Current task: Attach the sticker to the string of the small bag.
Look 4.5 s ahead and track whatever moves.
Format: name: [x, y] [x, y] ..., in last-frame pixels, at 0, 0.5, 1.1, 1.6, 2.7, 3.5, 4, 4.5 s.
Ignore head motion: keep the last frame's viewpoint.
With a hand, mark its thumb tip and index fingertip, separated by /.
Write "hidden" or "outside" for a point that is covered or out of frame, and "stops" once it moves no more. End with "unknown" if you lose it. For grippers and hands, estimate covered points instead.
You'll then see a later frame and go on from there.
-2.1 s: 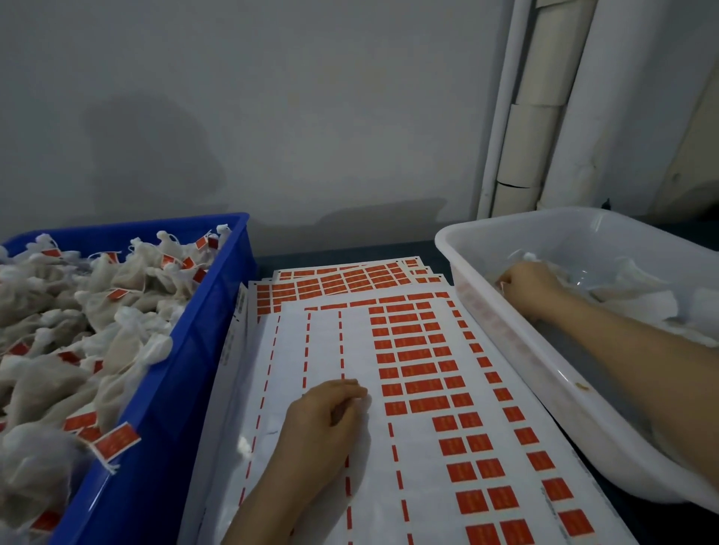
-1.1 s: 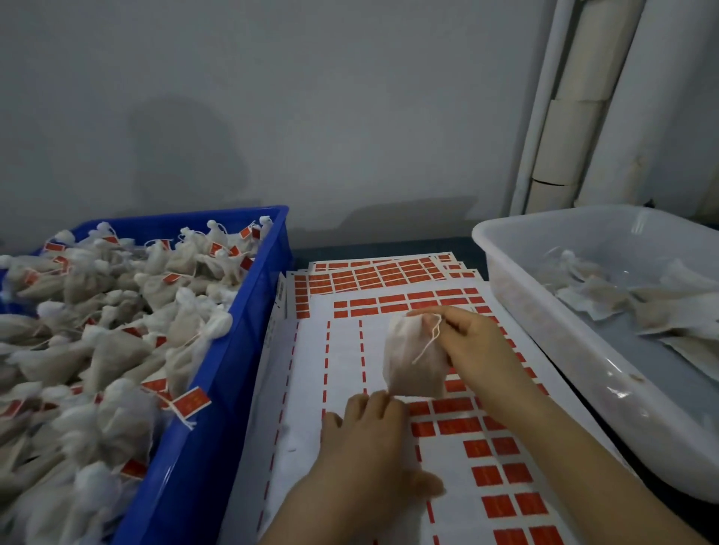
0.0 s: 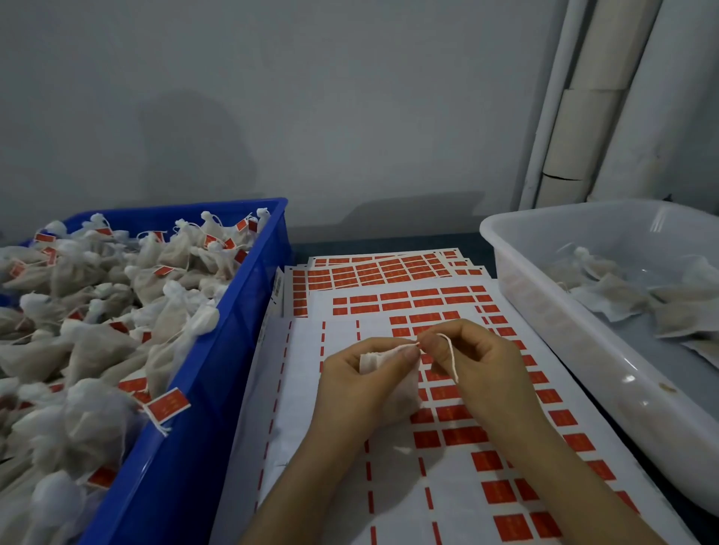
small white drawstring bag: [398, 382] [395, 385] [385, 375] [381, 368] [371, 374] [387, 386] [378, 375] [377, 380]
left hand: [412, 342]/[408, 345] [401, 341]/[400, 348] [406, 354]/[395, 341] [403, 348]/[397, 335] [367, 344]/[377, 374] [400, 373]/[395, 368] [375, 354]/[379, 369] [381, 354]/[377, 343]
right hand: [422, 334]/[423, 334] [442, 322]/[437, 337] [452, 316]/[444, 334] [403, 356]/[408, 354] [385, 396]/[389, 395] [394, 405]/[390, 398] [388, 388]/[394, 383] [379, 383]/[381, 368]

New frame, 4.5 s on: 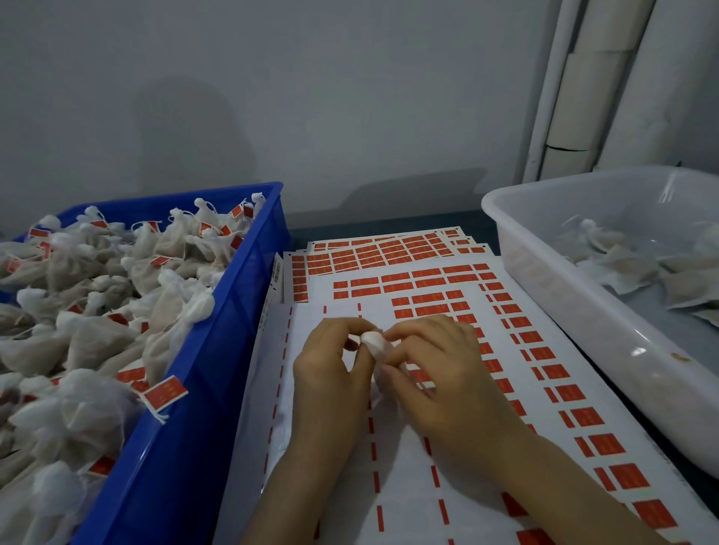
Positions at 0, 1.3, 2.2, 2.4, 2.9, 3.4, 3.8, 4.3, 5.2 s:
small white drawstring bag: [379, 362] [378, 363] [404, 396] [399, 394] [395, 393] [390, 389] [398, 400] [399, 394] [391, 371]
left hand: [382, 335]/[377, 324] [387, 334]/[403, 324] [407, 354]/[419, 355] [410, 352]/[419, 350] [398, 348]/[414, 344] [381, 334]/[396, 344] [393, 341]/[410, 342] [393, 336]/[409, 335] [401, 339]/[405, 332]
right hand: [381, 364]/[382, 350] [385, 371]/[384, 356] [410, 350]/[397, 328] [412, 349]/[398, 328] [397, 346]/[397, 343] [399, 349]/[398, 356] [398, 353]/[381, 327] [412, 332]/[403, 330] [428, 315]/[425, 314]

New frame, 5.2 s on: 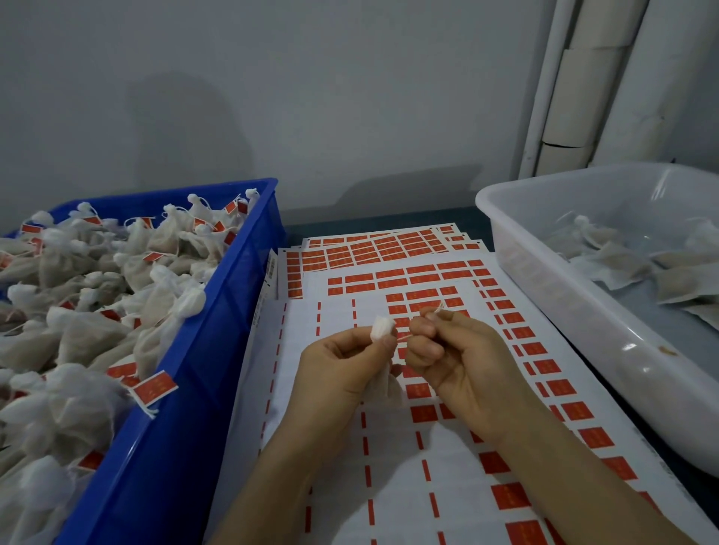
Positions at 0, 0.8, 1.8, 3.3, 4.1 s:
small white drawstring bag: [383, 365] [380, 354] [379, 364] [402, 461] [370, 442]
left hand: [393, 334]/[398, 327] [391, 332]/[392, 310] [401, 340]/[399, 343] [409, 351]/[415, 352] [394, 338]/[399, 348]
right hand: [421, 310]/[417, 309] [441, 300]/[441, 308] [442, 301]/[440, 312] [398, 328]/[397, 328] [400, 422]/[407, 369]

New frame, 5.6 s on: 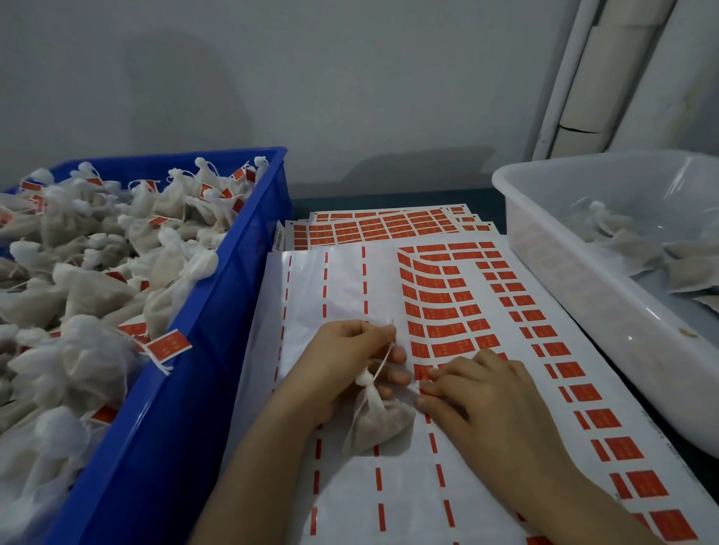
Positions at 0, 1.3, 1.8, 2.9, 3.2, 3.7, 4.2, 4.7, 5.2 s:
small white drawstring bag: [376, 417] [378, 403] [378, 402] [387, 407] [387, 405] stops
red two-panel sticker: [422, 387] [495, 329] [481, 223] [403, 295] [401, 297] [404, 292] [409, 303] [405, 303] [417, 308]
left hand: [395, 321]/[403, 337] [393, 295]/[407, 290] [392, 288]/[407, 283] [391, 289]/[415, 290] [395, 289]/[420, 289] [407, 297]/[412, 285] [415, 300]/[413, 284] [407, 293]/[414, 310] [422, 305]/[420, 317]
right hand: [415, 405]/[420, 393] [512, 325]/[498, 328] [490, 224]/[492, 199] [416, 293]/[412, 266] [413, 296]/[411, 272] [413, 284]/[417, 275] [415, 284]/[417, 279] [426, 288]/[409, 269] [422, 284]/[425, 295]

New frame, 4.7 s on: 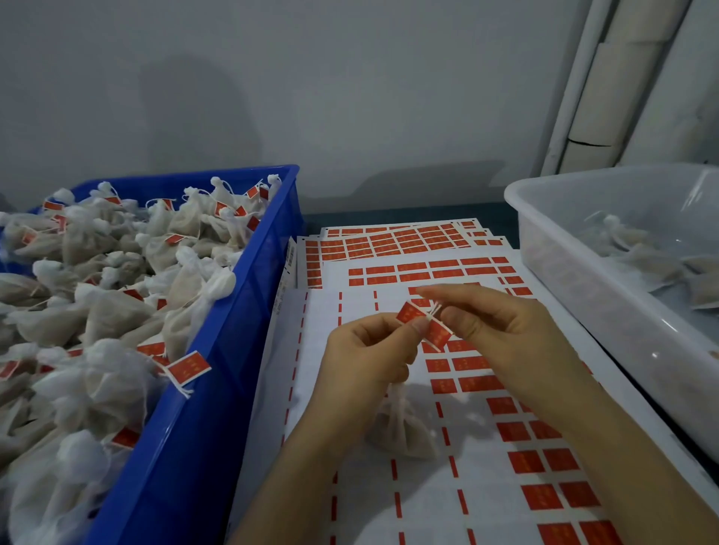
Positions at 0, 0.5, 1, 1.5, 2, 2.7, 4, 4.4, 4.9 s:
small white drawstring bag: [401, 427] [402, 425] [403, 419] [405, 404] [400, 404] [396, 401] [403, 405] stops
red two-panel sticker: [425, 325] [435, 329] [436, 319] [434, 320] [424, 314] hidden [418, 315] [422, 314] [410, 302]
left hand: [425, 313]/[431, 330] [439, 325]/[438, 337] [433, 316]/[434, 317] [430, 325]/[425, 300] [412, 311]/[412, 294] [388, 297]/[396, 292] [413, 308]/[421, 300] [412, 313]/[424, 306] [396, 303]/[406, 293]
right hand: [445, 309]/[428, 289] [439, 303]/[443, 315] [444, 294]/[447, 306] [437, 301]/[437, 301] [434, 296]/[431, 275] [400, 344]/[389, 320] [422, 310]/[420, 319] [418, 308]/[422, 322] [427, 309]/[417, 291]

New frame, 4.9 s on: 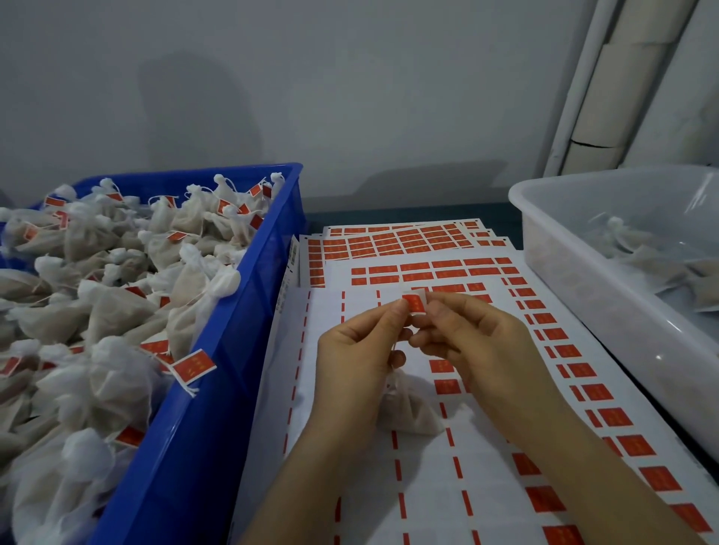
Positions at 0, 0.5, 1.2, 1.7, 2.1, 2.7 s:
right hand: [433, 309]/[422, 291] [432, 311]/[428, 297] [438, 307]/[431, 299] [438, 307]/[429, 304] [426, 315]/[423, 304] [431, 314]/[424, 307]

